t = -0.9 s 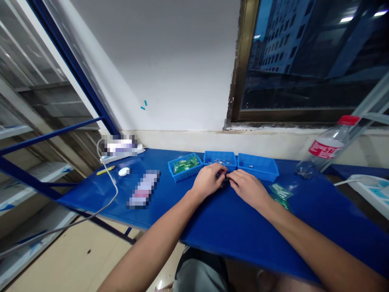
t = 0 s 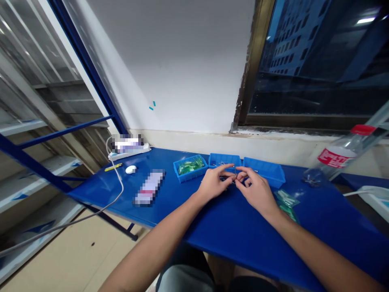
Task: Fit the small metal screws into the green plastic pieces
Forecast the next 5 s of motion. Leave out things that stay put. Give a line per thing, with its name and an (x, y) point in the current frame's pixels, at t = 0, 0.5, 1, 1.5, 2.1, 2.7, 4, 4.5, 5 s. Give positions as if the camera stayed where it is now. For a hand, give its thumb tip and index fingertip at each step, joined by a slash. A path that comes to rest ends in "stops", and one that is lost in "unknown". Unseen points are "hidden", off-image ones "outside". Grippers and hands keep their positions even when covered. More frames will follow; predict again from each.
small metal screw piece: (235, 178) (233, 176) (234, 175) (234, 177) (233, 178) (225, 171) hidden hidden hidden
small metal screw piece: hidden hidden hidden hidden hidden hidden (223, 179) (227, 174) (231, 175)
left hand: (233, 179)/(236, 166) (229, 179)/(230, 172) (234, 175)/(233, 167) (235, 177)/(236, 174) (232, 182)/(231, 176) (227, 173)/(230, 167) (221, 171)/(226, 167) (225, 173)/(230, 169) (232, 176)/(233, 175)
right hand: (237, 179)/(236, 169) (238, 177)/(234, 169) (238, 176)/(233, 172) (236, 178)/(234, 176) (236, 178)/(236, 179) (238, 172)/(237, 174) (228, 187)/(221, 190) (234, 180)/(225, 177) (234, 177)/(233, 175)

